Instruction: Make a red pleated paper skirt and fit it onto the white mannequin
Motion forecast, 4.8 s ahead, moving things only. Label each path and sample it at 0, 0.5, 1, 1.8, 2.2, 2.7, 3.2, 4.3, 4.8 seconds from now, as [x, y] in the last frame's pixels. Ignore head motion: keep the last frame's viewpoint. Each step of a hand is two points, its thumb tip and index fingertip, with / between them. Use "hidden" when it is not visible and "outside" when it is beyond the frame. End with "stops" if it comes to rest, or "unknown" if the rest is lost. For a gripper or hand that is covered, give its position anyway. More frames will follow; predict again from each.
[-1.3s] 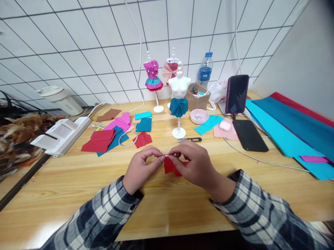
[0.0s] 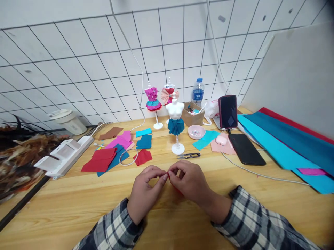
red paper strip: [177, 190] [173, 184] [170, 182] [171, 181] [171, 182] [173, 185] [173, 186] [170, 176] [165, 179]
white tape backing strip: hidden hidden hidden hidden hidden hidden hidden [169, 168] [183, 140]
left hand: [167, 175]/[168, 177] [166, 174]/[166, 178] [164, 174]/[163, 178] [163, 173]/[163, 176] [164, 173]/[164, 177] [165, 175]/[165, 182] [166, 178]/[165, 183] [163, 171]/[160, 173] [154, 172]/[151, 175]
right hand: [171, 173]/[170, 174] [169, 174]/[167, 175] [168, 175]/[164, 176] [167, 176]/[163, 176] [168, 177]/[164, 176] [169, 177]/[166, 176] [170, 177]/[169, 178] [176, 170]/[177, 170] [198, 148]/[201, 149]

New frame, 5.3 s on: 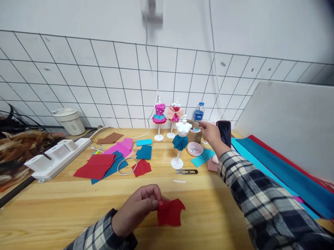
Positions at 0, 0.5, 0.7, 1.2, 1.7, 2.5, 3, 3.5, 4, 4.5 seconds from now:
red paper strip: [171, 212] [169, 211] [170, 209] [171, 208] [180, 202] [181, 206] [178, 203] [176, 202] [171, 198] [168, 204]
white tape backing strip: [180, 181] [180, 181] [180, 181] [180, 181] [180, 181] [180, 181] [180, 181] [180, 181] [180, 181] [190, 171]
white tape backing strip: [195, 137] [202, 124] hidden hidden hidden hidden hidden hidden hidden hidden
left hand: [162, 202]/[159, 203] [160, 200]/[158, 200] [158, 201]/[157, 200] [159, 198]/[158, 198] [162, 191]/[161, 191] [169, 199]/[168, 201] [166, 196]/[164, 200] [166, 195]/[163, 199] [161, 191]/[160, 192] [168, 205]/[173, 207]
right hand: [201, 127]/[198, 123] [207, 126]/[201, 123] [203, 129]/[196, 123] [178, 187]/[165, 185] [177, 195]/[177, 191] [178, 196]/[178, 193] [179, 195]/[175, 187] [179, 196]/[175, 187] [188, 189]/[180, 183] [180, 183]/[172, 174]

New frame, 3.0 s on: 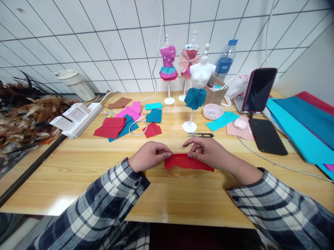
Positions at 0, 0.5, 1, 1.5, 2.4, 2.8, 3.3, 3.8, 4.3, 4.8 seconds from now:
red paper strip: [187, 162] [185, 161] [179, 157] [177, 162] [181, 151] [183, 149] [184, 149] [180, 155] [183, 159] [180, 157]
thin white tape roll: [138, 128] [138, 128] [138, 128] [138, 128] [138, 128] [138, 128] [138, 128] [141, 128] [139, 119] [146, 123]
white tape backing strip: [190, 143] [190, 143] [190, 143] [203, 133] [230, 112] [218, 82] hidden hidden hidden hidden
left hand: [174, 155]/[173, 158] [173, 154]/[171, 157] [168, 150]/[169, 152] [176, 163]/[181, 165] [177, 163]/[182, 152] [152, 131]/[154, 131] [145, 134]/[148, 131] [145, 133]/[147, 128] [141, 125]/[140, 117] [148, 128]/[148, 121]
right hand: [188, 155]/[184, 148] [188, 156]/[184, 148] [198, 150]/[189, 145] [190, 145]/[181, 136] [227, 112]/[226, 113] [222, 83]/[223, 82] [191, 144]/[185, 143] [191, 156]/[180, 156] [189, 154]/[185, 152] [190, 152]/[183, 150]

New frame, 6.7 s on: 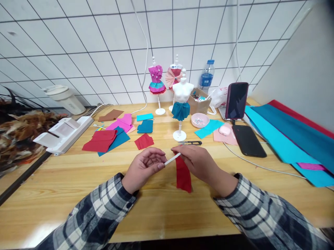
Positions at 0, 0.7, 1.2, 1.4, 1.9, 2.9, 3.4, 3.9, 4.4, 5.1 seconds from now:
thin white tape roll: [171, 160] [164, 154] [162, 153] [164, 157] [162, 157] [153, 147] stops
left hand: [165, 165]/[164, 155] [169, 166]/[172, 167] [168, 165]/[170, 165] [168, 164]/[170, 162] [167, 164]/[168, 166] [155, 151]/[157, 154] [171, 168]/[167, 172] [166, 159]/[169, 166] [169, 166]/[171, 168] [167, 163]/[166, 168]
right hand: [181, 154]/[171, 150] [172, 162]/[171, 150] [174, 161]/[175, 162] [173, 161]/[172, 151] [172, 163]/[172, 163] [177, 157]/[176, 161] [175, 166]/[174, 168] [176, 158]/[173, 155] [173, 164]/[171, 165] [171, 163]/[167, 164]

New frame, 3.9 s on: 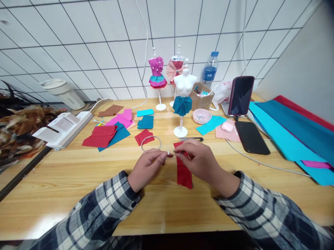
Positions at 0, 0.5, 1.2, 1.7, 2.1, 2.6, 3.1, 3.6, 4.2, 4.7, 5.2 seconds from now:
left hand: [167, 155]/[170, 162] [170, 162]/[172, 164] [167, 159]/[167, 164] [166, 159]/[167, 164] [168, 160]/[168, 164] [167, 160]/[169, 164] [167, 162]/[166, 167] [166, 163]/[165, 169] [168, 164]/[171, 170] [167, 166]/[172, 171] [165, 167]/[169, 172]
right hand: [177, 154]/[174, 151] [173, 160]/[172, 161] [172, 159]/[168, 160] [170, 160]/[167, 160] [171, 160]/[168, 161] [171, 160]/[170, 162] [171, 162]/[170, 164] [171, 163]/[170, 165] [173, 161]/[172, 161] [199, 120]/[206, 123] [204, 88]/[202, 88]

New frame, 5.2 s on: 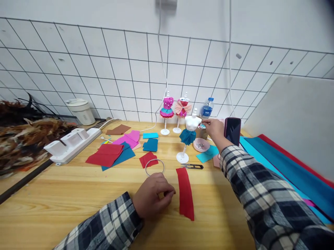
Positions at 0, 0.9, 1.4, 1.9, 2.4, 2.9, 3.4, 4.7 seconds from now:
thin white tape roll: [154, 168] [154, 168] [154, 168] [154, 168] [154, 168] [154, 168] [152, 163] [166, 169]
left hand: [171, 192]/[174, 198] [174, 187]/[177, 189] [176, 189]/[178, 176] [197, 198]/[191, 190] [197, 200]/[192, 190] [198, 193]/[193, 186] [177, 175]/[178, 173] [173, 184]/[175, 185]
right hand: [204, 122]/[202, 121] [177, 183]/[177, 185] [194, 171]/[191, 174] [199, 175]/[197, 177] [202, 178]/[196, 176] [206, 177]/[197, 174] [205, 171]/[199, 169] [178, 178]/[179, 176]

